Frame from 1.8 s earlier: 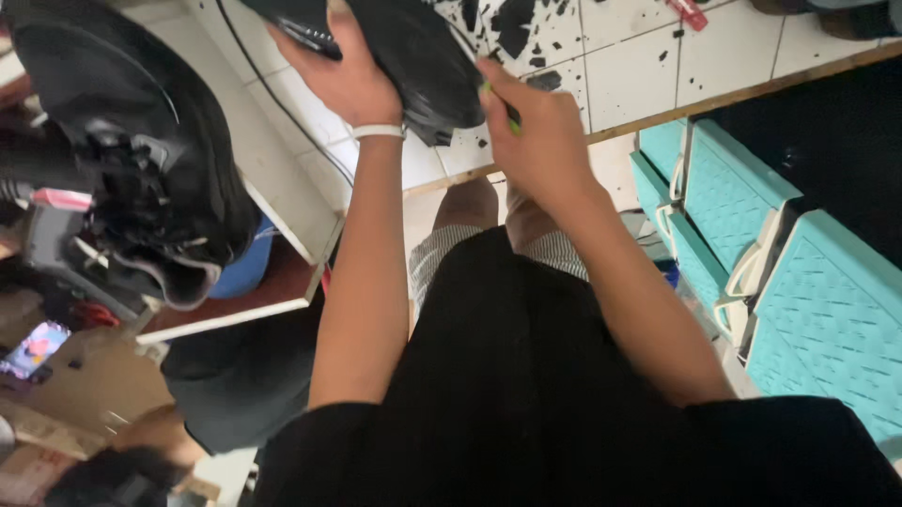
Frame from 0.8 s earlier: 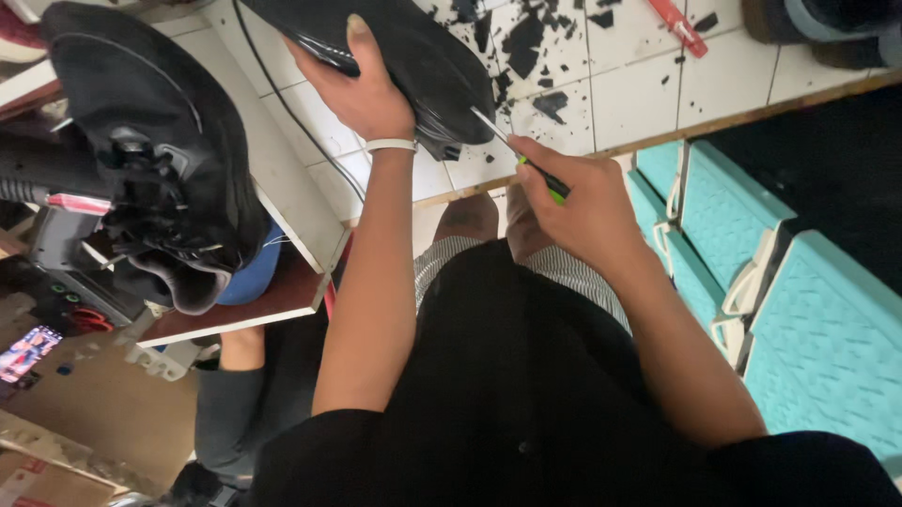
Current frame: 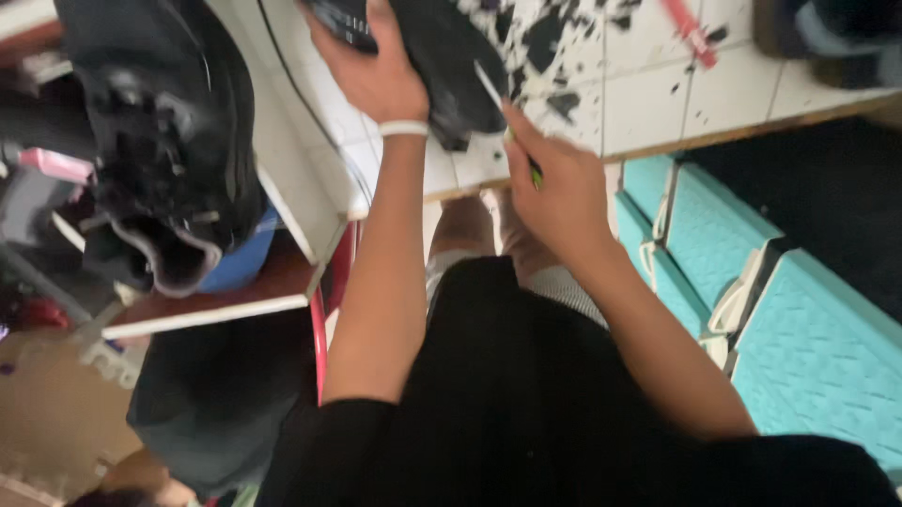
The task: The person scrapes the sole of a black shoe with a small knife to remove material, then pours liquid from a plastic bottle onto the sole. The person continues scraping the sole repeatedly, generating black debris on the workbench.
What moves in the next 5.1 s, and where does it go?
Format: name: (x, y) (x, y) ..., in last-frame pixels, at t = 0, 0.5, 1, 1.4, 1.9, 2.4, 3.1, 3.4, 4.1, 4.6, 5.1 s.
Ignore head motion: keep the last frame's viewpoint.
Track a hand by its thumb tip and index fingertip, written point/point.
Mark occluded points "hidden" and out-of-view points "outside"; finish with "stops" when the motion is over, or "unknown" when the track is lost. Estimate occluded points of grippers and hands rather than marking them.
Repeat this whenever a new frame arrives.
black shoe with worn sole: (423, 45) (421, 44) (417, 34) (412, 34) (416, 43) (421, 41) (400, 22) outside (391, 11) (465, 186) (451, 158)
small knife with green and black handle: (510, 127) (476, 108) (499, 106) (500, 108) (494, 107) (504, 127) (446, 127) (590, 111) (599, 85) (538, 224) (518, 191)
left hand: (366, 0)/outside (367, 1)/outside (361, 5)/(299, 1) outside (352, 5)/outside (357, 3)/outside (323, 16)/outside (313, 13)/outside (447, 108)/(437, 114) (505, 240)/(475, 218) (493, 243)/(478, 214)
right hand: (507, 144)/(501, 104) (481, 133)/(476, 92) (506, 133)/(492, 95) (505, 123)/(492, 88) (498, 119)/(492, 79) (510, 142)/(494, 113) (458, 152)/(456, 115) (592, 134)/(597, 90) (600, 100)/(597, 99) (587, 286)/(542, 220) (537, 272)/(527, 191)

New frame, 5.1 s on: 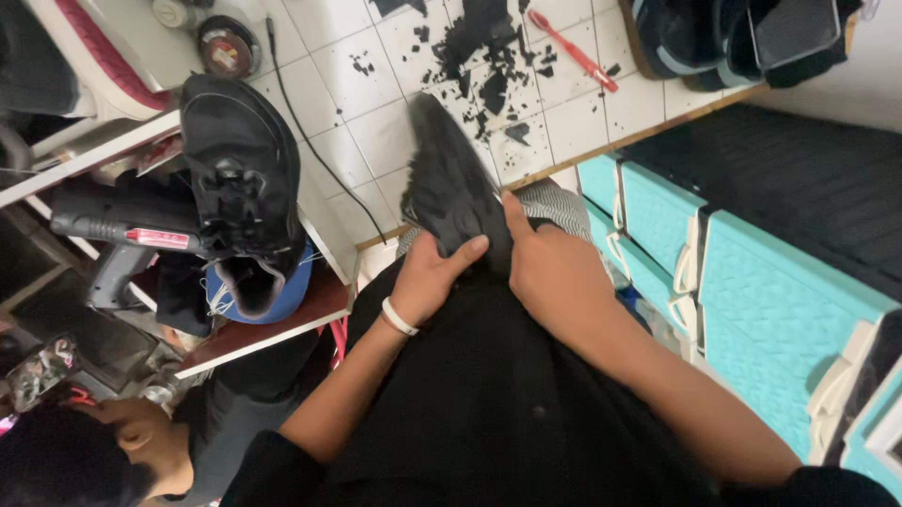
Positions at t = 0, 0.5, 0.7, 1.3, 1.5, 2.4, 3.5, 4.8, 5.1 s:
black shoe with worn sole: (451, 183) (444, 173) (447, 174) (437, 172) (446, 171) (442, 166) (440, 169) (472, 202) (459, 202)
small knife with green and black handle: (502, 197) (497, 205) (496, 200) (490, 193) (495, 199) (489, 187) (530, 174) (514, 221) (502, 228)
left hand: (492, 234)/(475, 221) (469, 212)/(465, 222) (473, 212)/(472, 223) (471, 199)/(475, 212) (470, 197)/(480, 216) (470, 198)/(471, 222) (427, 176)/(449, 187) (526, 254)/(450, 202) (508, 259)/(438, 197)
right hand: (526, 249)/(508, 196) (524, 242)/(504, 211) (522, 239)/(502, 194) (511, 223)/(494, 190) (525, 238)/(500, 192) (510, 231)/(497, 186) (531, 189)/(521, 162) (535, 246)/(516, 222) (512, 243)/(497, 217)

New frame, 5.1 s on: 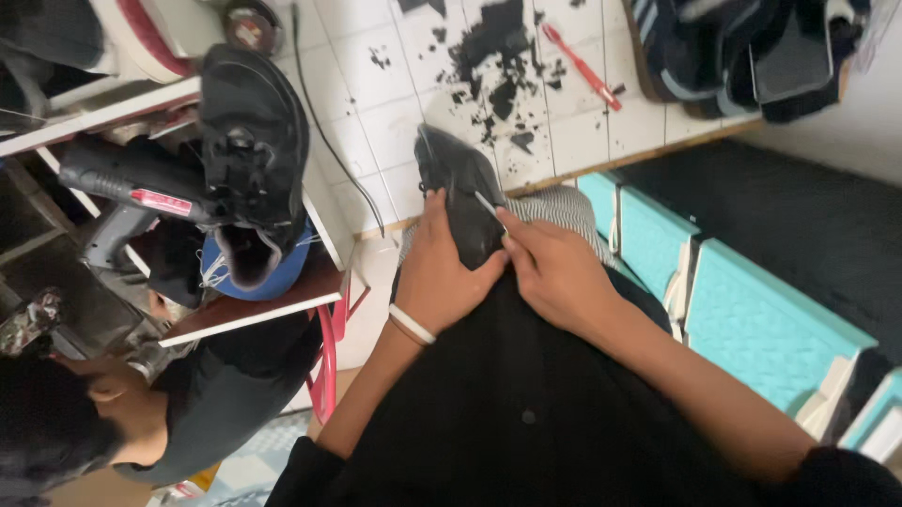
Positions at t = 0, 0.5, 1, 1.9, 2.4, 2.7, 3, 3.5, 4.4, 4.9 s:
black shoe with worn sole: (461, 192) (454, 193) (454, 198) (447, 199) (449, 206) (453, 199) (458, 201) (442, 190) stops
small knife with green and black handle: (500, 221) (483, 222) (491, 234) (476, 176) (521, 154) (516, 238) (493, 211) (501, 228) (511, 228) (508, 230)
left hand: (503, 251)/(441, 185) (490, 261)/(433, 188) (490, 255)/(434, 185) (498, 265)/(438, 193) (480, 247)/(420, 183) (489, 250)/(424, 185) (496, 263)/(433, 193) (473, 249)/(412, 183) (462, 235)/(404, 178) (465, 240)/(405, 180)
right hand: (509, 236)/(497, 210) (491, 256)/(481, 223) (498, 233)/(483, 208) (457, 186)/(460, 176) (505, 178)/(519, 139) (525, 258)/(515, 239) (505, 239)/(500, 212) (513, 259)/(505, 234) (511, 238)/(506, 203) (511, 246)/(507, 222)

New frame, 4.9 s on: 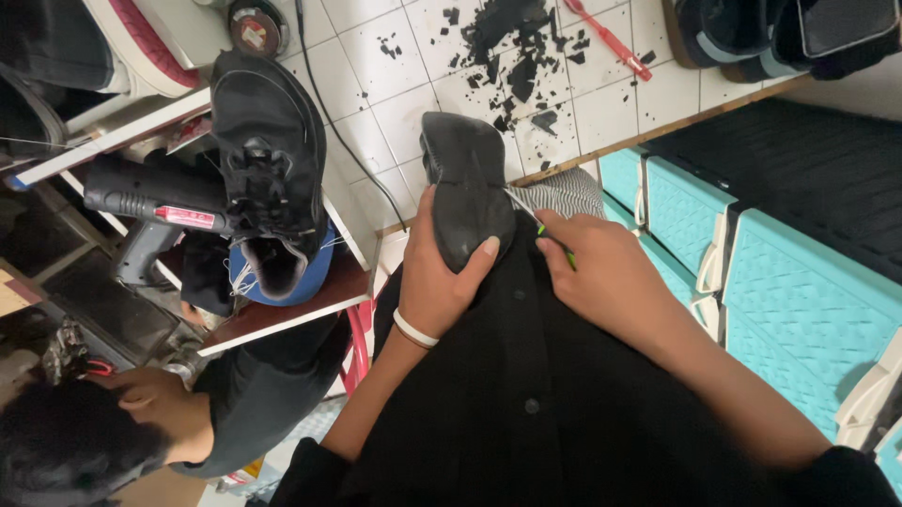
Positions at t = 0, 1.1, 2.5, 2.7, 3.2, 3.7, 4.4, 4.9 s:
black shoe with worn sole: (467, 186) (467, 188) (475, 177) (482, 176) (478, 176) (474, 162) (467, 190) (473, 202)
small knife with green and black handle: (540, 225) (532, 214) (555, 222) (539, 196) (554, 213) (534, 193) (515, 143) (501, 141)
left hand: (497, 241)/(429, 180) (492, 240)/(429, 184) (496, 227)/(438, 175) (505, 225)/(446, 173) (499, 232)/(441, 174) (505, 226)/(443, 174) (469, 214)/(446, 176) (474, 213)/(457, 185)
right hand: (544, 242)/(538, 216) (546, 241)/(532, 207) (562, 236)/(545, 207) (551, 227)/(541, 196) (561, 225)/(542, 199) (539, 213)/(526, 182) (498, 177)/(498, 153) (493, 151)/(492, 137)

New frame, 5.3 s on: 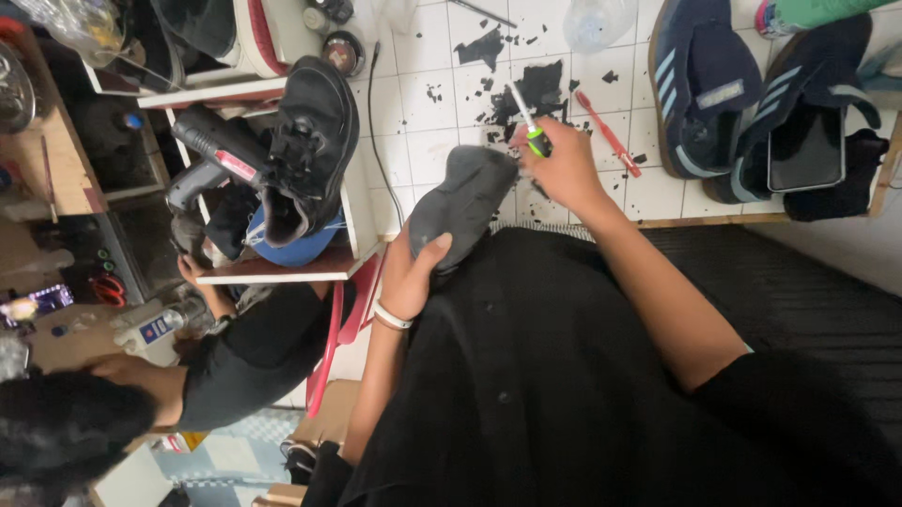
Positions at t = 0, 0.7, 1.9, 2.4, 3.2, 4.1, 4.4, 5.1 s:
black shoe with worn sole: (462, 204) (481, 216) (478, 208) (485, 211) (487, 209) (488, 213) (487, 219) (488, 229)
small knife with green and black handle: (531, 128) (516, 246) (512, 248) (498, 237) (504, 224) (507, 213) (498, 250) (501, 237)
left hand: (448, 231)/(438, 203) (469, 233)/(456, 208) (455, 215)/(452, 195) (470, 225)/(458, 199) (477, 242)/(464, 203) (481, 251)/(466, 212) (469, 242)/(459, 208) (481, 247)/(466, 209)
right hand: (519, 146)/(517, 133) (533, 266)/(519, 251) (526, 261)/(505, 238) (512, 248)/(501, 230) (518, 250)/(509, 230) (520, 244)/(510, 226) (517, 266)/(505, 256) (519, 256)/(508, 231)

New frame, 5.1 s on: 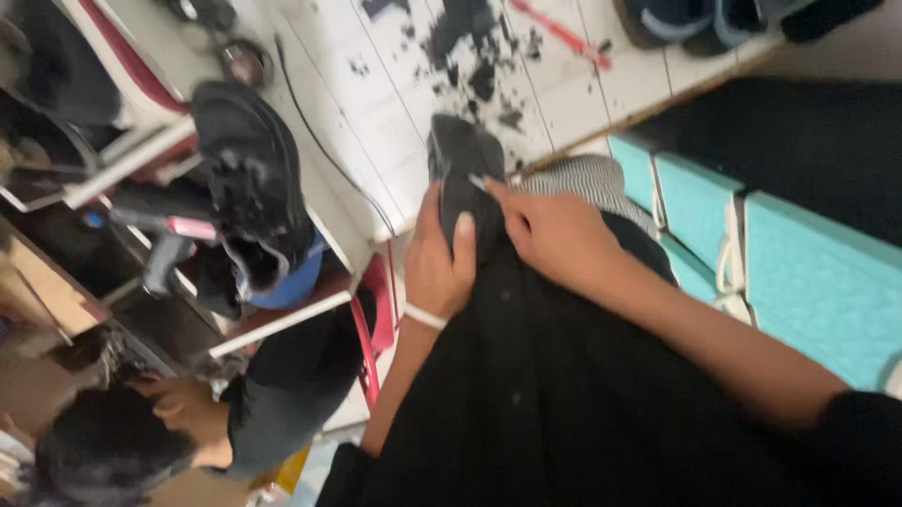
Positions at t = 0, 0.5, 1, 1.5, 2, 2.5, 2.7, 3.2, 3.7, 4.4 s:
black shoe with worn sole: (467, 183) (460, 163) (458, 162) (455, 170) (455, 170) (446, 173) (443, 161) (440, 155) (445, 154) (452, 153)
small knife with green and black handle: (483, 187) (473, 184) (470, 171) (502, 204) (484, 180) (473, 179) (474, 176) (451, 157) (463, 166) (480, 171)
left hand: (466, 207)/(436, 171) (457, 202)/(430, 167) (451, 194)/(426, 159) (463, 203)/(428, 170) (468, 205)/(435, 169) (449, 198)/(424, 167) (435, 190)/(417, 162) (439, 185)/(417, 155) (440, 184)/(418, 153) (453, 193)/(427, 156)
right hand: (510, 200)/(488, 177) (505, 207)/(479, 183) (501, 185)/(476, 163) (510, 213)/(499, 186) (498, 210)/(490, 186) (490, 203)/(475, 182) (483, 190)/(469, 168) (479, 189)/(459, 162) (482, 190)/(472, 170) (491, 197)/(488, 178)

